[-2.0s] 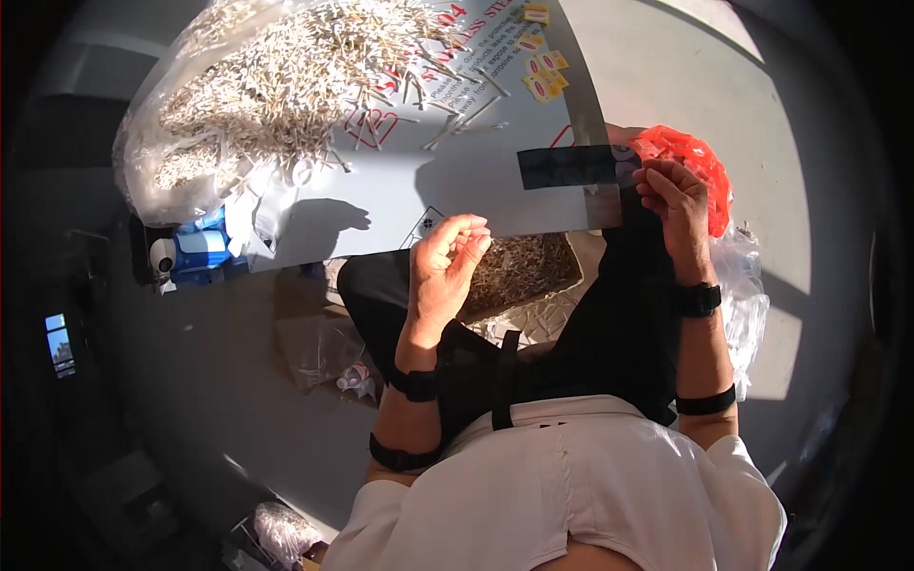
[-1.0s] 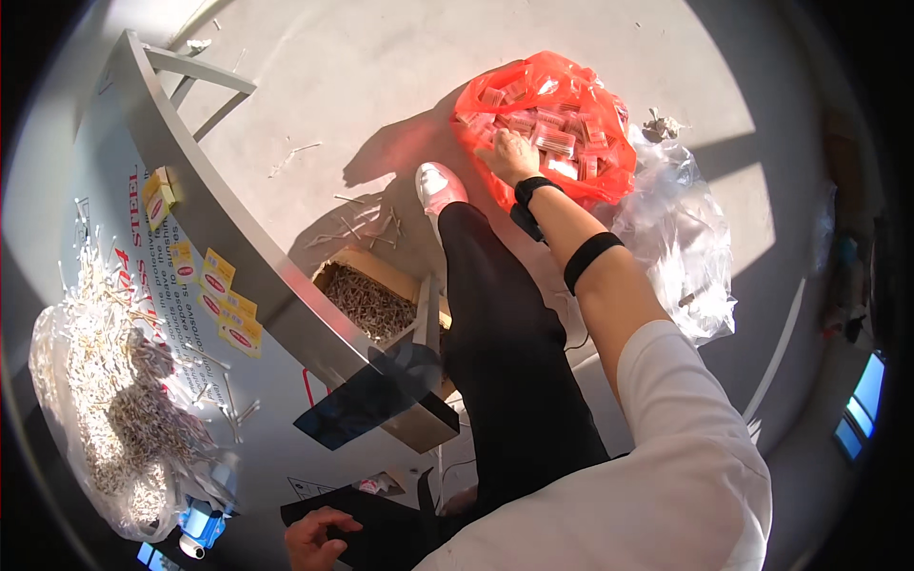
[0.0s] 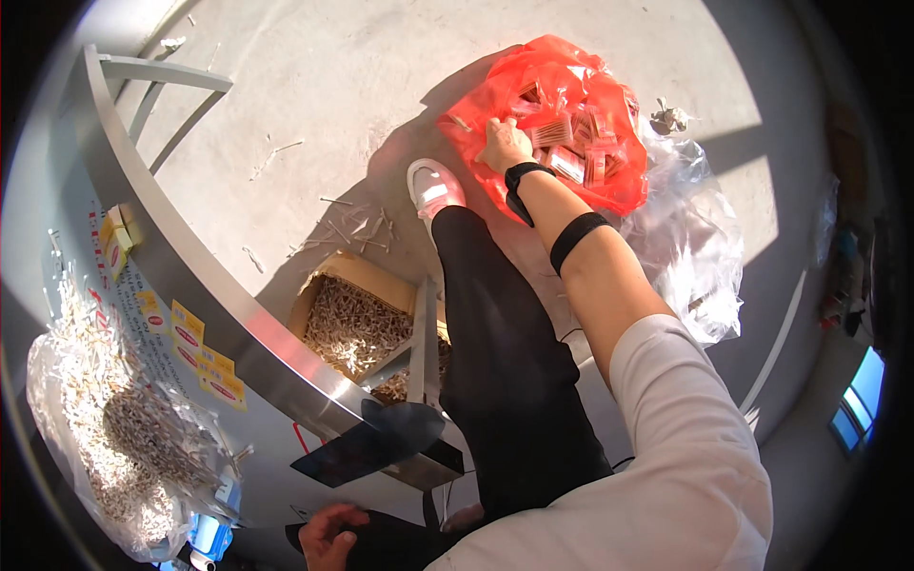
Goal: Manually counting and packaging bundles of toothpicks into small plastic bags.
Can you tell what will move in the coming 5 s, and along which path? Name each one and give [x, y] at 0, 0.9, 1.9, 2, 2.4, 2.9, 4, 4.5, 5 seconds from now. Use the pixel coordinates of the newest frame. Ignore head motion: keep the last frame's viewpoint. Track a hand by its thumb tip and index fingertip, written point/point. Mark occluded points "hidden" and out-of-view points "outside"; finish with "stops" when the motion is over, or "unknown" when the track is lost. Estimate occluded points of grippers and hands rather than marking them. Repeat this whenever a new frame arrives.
red plastic bag: [551, 128] [617, 118] [589, 114] [585, 119] [612, 142] [601, 187] [609, 154] stops
small empty clear plastic bag: hidden hidden hidden hidden hidden hidden hidden [208, 486] [337, 531]
left hand: [353, 534]/[351, 508] [376, 525]/[366, 499] [383, 509]/[378, 489] [382, 514]/[376, 494] [391, 525]/[381, 502] [319, 523]/[322, 520] [202, 487]/[198, 483] [220, 487]/[215, 484] [346, 537]/[333, 534]
right hand: [479, 159]/[494, 122] [625, 116]/[633, 108] [600, 162]/[602, 165] [620, 164]/[617, 167] [673, 279]/[675, 267] [704, 288]/[694, 278] [375, 502]/[372, 500] [380, 504]/[378, 503] [305, 530]/[313, 508]

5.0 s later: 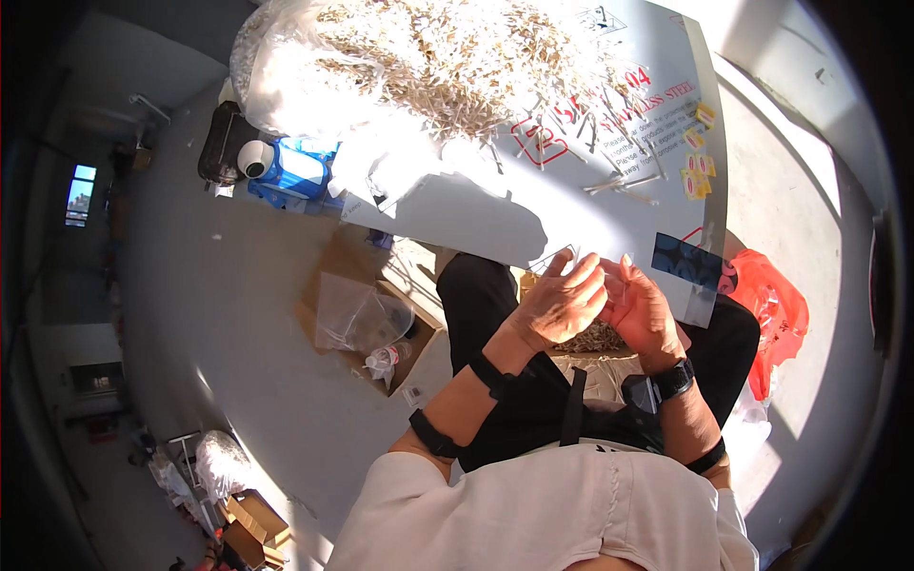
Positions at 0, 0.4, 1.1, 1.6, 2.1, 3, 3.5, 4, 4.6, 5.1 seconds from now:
small empty clear plastic bag: [608, 290] [618, 299] [637, 307] [663, 319] [684, 308] [743, 283] [740, 281] [741, 278] [716, 274] [722, 284]
left hand: [591, 304]/[594, 290] [602, 283]/[594, 281] [630, 307]/[619, 307] [666, 315]/[657, 320] [666, 294]/[682, 289] [727, 259]/[729, 259] [724, 261]/[727, 257] [725, 251]/[727, 249] [698, 247]/[698, 245] [660, 201]/[658, 200]
right hand: [636, 255]/[595, 266] [646, 294]/[644, 300] [681, 306]/[677, 305] [668, 307]/[666, 315] [680, 313]/[687, 323] [724, 284]/[720, 288] [725, 284]/[720, 289] [719, 283]/[717, 288] [692, 284]/[692, 295] [704, 307]/[705, 318]

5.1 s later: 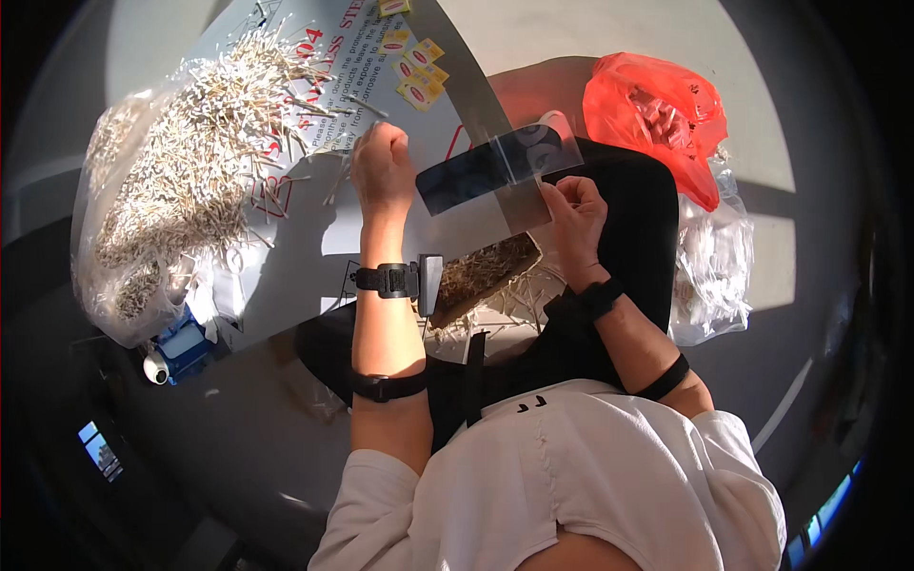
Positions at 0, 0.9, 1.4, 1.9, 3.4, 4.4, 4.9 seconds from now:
small bunch of cotton swabs: hidden hidden [382, 188] [373, 186] [373, 186] [396, 202] [389, 209]
left hand: [401, 137]/[399, 137] [347, 189]/[335, 187] [379, 191]/[369, 188] [345, 177]/[342, 166] [353, 163]/[350, 163] [305, 233]/[280, 217] [258, 274]/[248, 267]
right hand: [542, 186]/[553, 195] [419, 195]/[413, 187] [428, 204]/[427, 199] [429, 204]/[425, 199] [429, 207]/[425, 202] [429, 213]/[411, 170] [428, 214]/[399, 177]

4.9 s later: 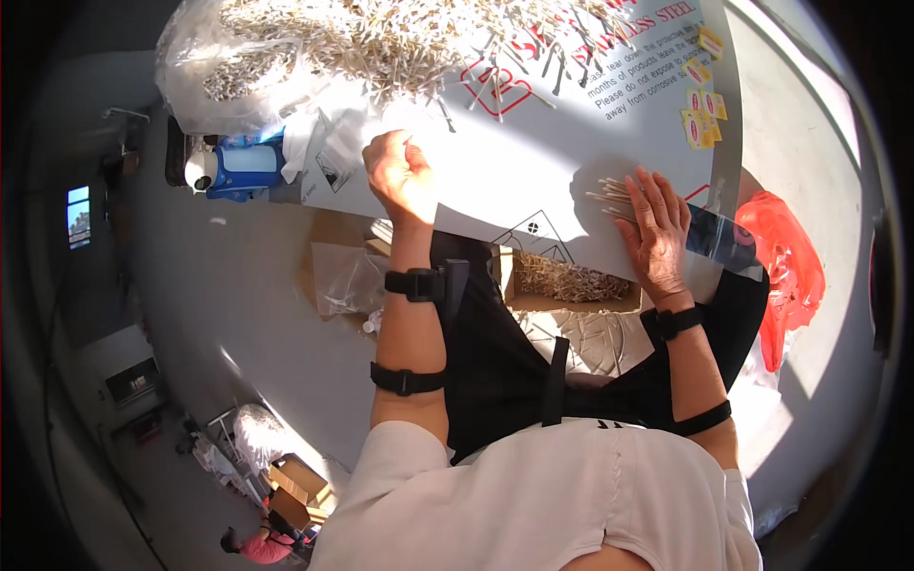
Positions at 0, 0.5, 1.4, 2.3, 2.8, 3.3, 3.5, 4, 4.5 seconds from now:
small bunch of cotton swabs: [617, 198] [619, 199] [636, 217] [682, 208] [685, 208] [629, 204] [624, 200] [625, 204] [626, 208]
white tissue: [297, 147] [295, 138] [619, 104] [661, 233] [679, 154] [471, 141] [462, 113] [381, 161] [292, 185]
left hand: [416, 146]/[413, 132] [298, 156]/[291, 157] [611, 128]/[604, 113] [625, 248]/[631, 215] [654, 167]/[660, 144] [488, 167]/[475, 135] [480, 135]/[468, 116] [401, 182]/[391, 156] [299, 194]/[298, 186]
right hand: [625, 222]/[635, 177] [632, 221]/[628, 187] [639, 239]/[637, 221] [682, 222]/[684, 210] [684, 220]/[683, 210] [639, 216]/[638, 208] [636, 213]/[635, 205] [639, 217]/[635, 206] [645, 221]/[642, 210]

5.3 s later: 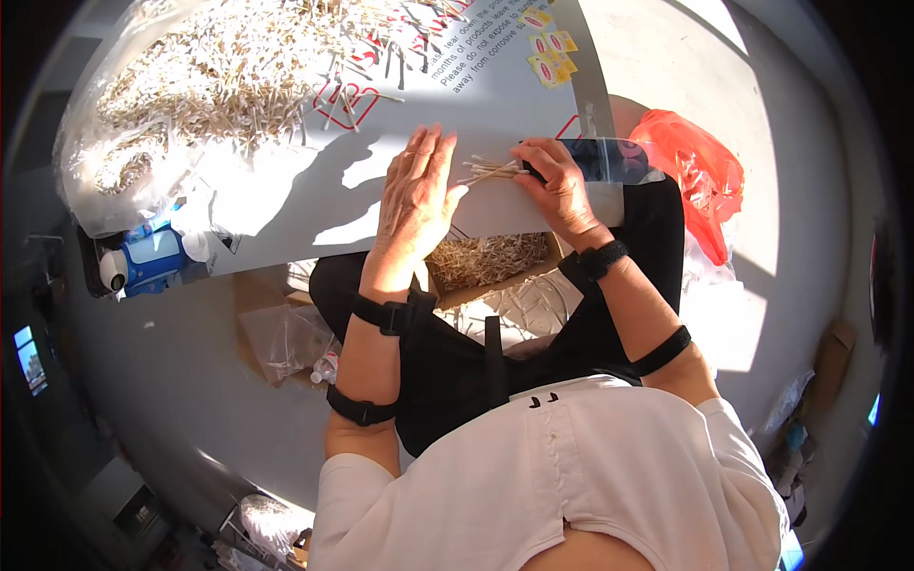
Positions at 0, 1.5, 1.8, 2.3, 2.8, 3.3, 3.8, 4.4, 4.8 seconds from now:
small bunch of cotton swabs: [494, 170] [510, 168] [512, 160] [516, 167] [513, 171] [516, 178] [517, 179] [538, 165] [525, 167]
left hand: [450, 184]/[446, 135] [484, 162]/[484, 138] [484, 149]/[486, 144] [490, 159]/[493, 155] [483, 165]/[487, 159] [482, 165]/[487, 161] [491, 162]/[490, 144] [531, 165]/[509, 122] [482, 145]/[456, 111]
right hand: [521, 179]/[516, 153] [558, 145]/[549, 127] [549, 151]/[542, 135] [548, 144]/[540, 128] [541, 145]/[535, 132] unknown

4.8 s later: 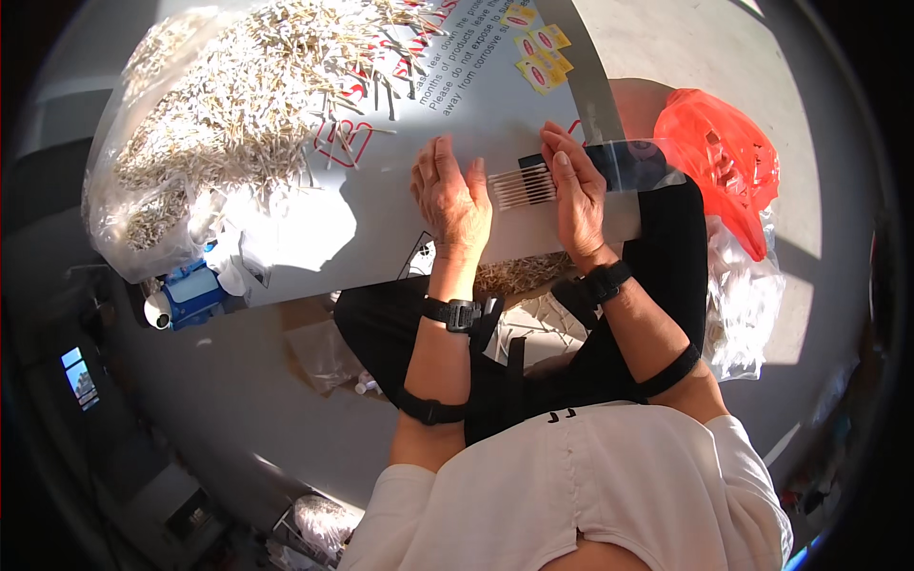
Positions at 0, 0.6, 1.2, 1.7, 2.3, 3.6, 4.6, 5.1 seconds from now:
single cotton swab: hidden hidden hidden hidden [326, 157] [456, 145] [456, 145] [486, 152]
left hand: [480, 165]/[446, 135] [473, 245]/[472, 243] [351, 152]/[341, 159] [368, 176]/[366, 178] [349, 171]/[330, 165] [369, 160]/[364, 171] [402, 123]/[397, 125] [474, 159]/[470, 156]

